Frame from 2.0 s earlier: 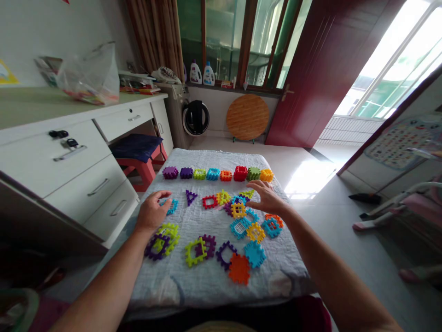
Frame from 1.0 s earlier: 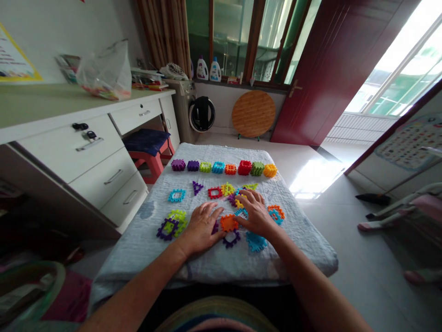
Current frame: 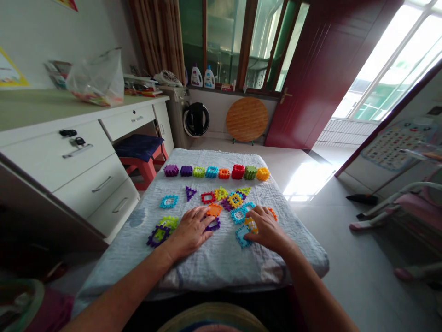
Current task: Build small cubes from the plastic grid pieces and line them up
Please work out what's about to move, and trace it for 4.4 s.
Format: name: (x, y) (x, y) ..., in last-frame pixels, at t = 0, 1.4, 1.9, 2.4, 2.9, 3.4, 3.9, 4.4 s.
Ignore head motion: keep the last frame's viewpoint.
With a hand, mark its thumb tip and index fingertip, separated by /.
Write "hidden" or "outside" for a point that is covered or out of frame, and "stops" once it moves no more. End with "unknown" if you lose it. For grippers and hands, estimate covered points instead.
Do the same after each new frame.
solid orange square piece: (214, 211) (209, 204) (203, 203) (197, 203) (195, 202) hidden hidden hidden
light blue arch frame piece: hidden hidden (240, 191) (230, 196) stops
left hand: (212, 232)/(216, 219) (215, 218)/(226, 211) (215, 216)/(222, 210) (217, 216)/(219, 206) (215, 215)/(217, 209) stops
right hand: (246, 237)/(245, 219) (234, 203)/(226, 199) (240, 198)/(239, 196) (249, 193)/(246, 190) (246, 207)/(246, 201) (242, 204)/(242, 200) (240, 205)/(238, 203) (227, 223)/(232, 210)

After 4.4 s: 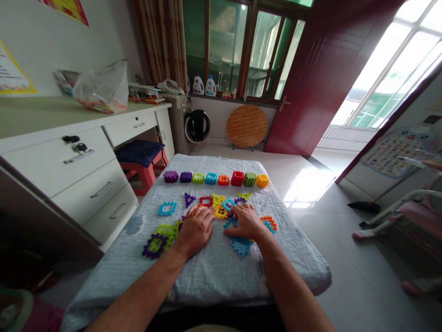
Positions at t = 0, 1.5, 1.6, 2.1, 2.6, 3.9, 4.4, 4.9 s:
light blue square frame piece: (231, 225) (234, 212) (236, 209) (246, 213) (247, 213) (220, 220) stops
left hand: (212, 224)/(216, 218) (212, 223)/(216, 220) (212, 223)/(216, 220) (210, 224)/(214, 219) (210, 224)/(214, 220) (206, 218)/(212, 214) (202, 216)/(208, 212) (202, 217)/(208, 213)
right hand: (226, 232)/(231, 218) (231, 220)/(231, 206) (233, 215)/(235, 202) (244, 219)/(246, 207) (244, 220)/(244, 208) (217, 228)/(218, 212) (216, 231)/(213, 213) (220, 230)/(217, 209)

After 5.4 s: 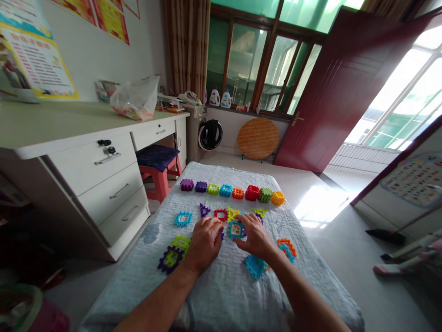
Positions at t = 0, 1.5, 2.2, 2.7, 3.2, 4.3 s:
light blue square frame piece: (237, 230) (227, 187) stops
left hand: (220, 232)/(226, 228) (220, 237)/(227, 231) (203, 244)/(206, 231) (210, 214)/(211, 215) (205, 224)/(207, 217) (223, 251)/(233, 228)
right hand: (237, 239)/(234, 218) (244, 229)/(241, 219) (244, 225)/(243, 220) (243, 227)/(241, 220) (225, 252)/(221, 238) (248, 225)/(247, 215)

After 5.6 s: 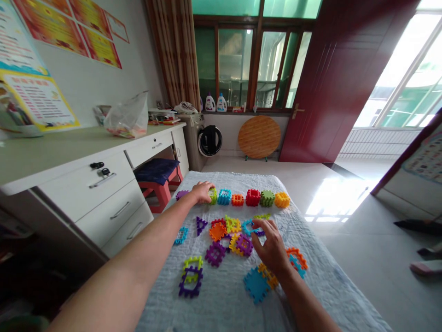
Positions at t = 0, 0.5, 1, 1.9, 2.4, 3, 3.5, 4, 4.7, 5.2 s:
light blue window grid piece: (297, 266) (297, 266) (297, 266) (297, 266) (297, 266) (291, 269) (261, 245) (249, 236) (251, 247) (251, 247)
orange square frame piece: (298, 257) (298, 257) (298, 257) (298, 257) (298, 257) (292, 254) (265, 238) (258, 241) (264, 237) (267, 234)
left hand: (207, 201)/(214, 190) (207, 202)/(215, 192) (206, 199)/(214, 185) (220, 237)/(221, 230) (213, 230)/(214, 221) (210, 234)/(213, 219) (204, 228)/(209, 219) (197, 223)/(200, 218) (194, 224)/(197, 219) (191, 222)/(194, 217)
right hand: (255, 234)/(252, 225) (254, 234)/(251, 226) (256, 233)/(252, 224) (254, 235)/(251, 231) (281, 227)/(277, 221) (293, 249)/(288, 249) (268, 229)/(264, 230) (253, 247)/(253, 237) (261, 240)/(263, 226) (263, 237)/(265, 223)

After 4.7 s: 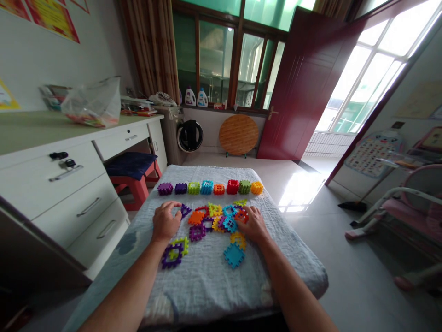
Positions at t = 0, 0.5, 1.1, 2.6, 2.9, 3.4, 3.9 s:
solid orange square piece: (196, 219) (196, 219) (196, 216) (219, 185) stops
right hand: (239, 219)/(241, 209) (241, 216)/(242, 205) (192, 222)/(197, 209) (220, 190)/(219, 175) (221, 189)/(218, 176) (221, 190)/(217, 178) (234, 211)/(231, 207)

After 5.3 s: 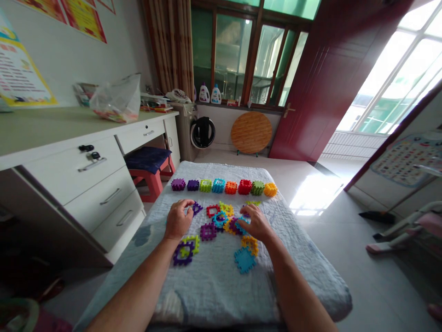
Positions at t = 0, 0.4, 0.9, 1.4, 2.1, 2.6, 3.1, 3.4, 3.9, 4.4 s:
light blue window grid piece: (242, 225) (242, 224) (239, 224) (240, 219) (219, 219) (219, 219) (220, 191) (222, 180) (217, 182) (217, 183)
light blue arch frame piece: (220, 219) (220, 219) (220, 219) (220, 219) (218, 220) (218, 220) (220, 193) (222, 182) (218, 184) (217, 184)
right hand: (240, 220)/(240, 215) (242, 222)/(239, 215) (234, 225)/(234, 219) (239, 226)/(236, 211) (223, 223)/(210, 204) (223, 224)/(210, 208) (219, 202)/(217, 183) (222, 183)/(222, 169) (218, 184)/(216, 172) (235, 202)/(232, 192)

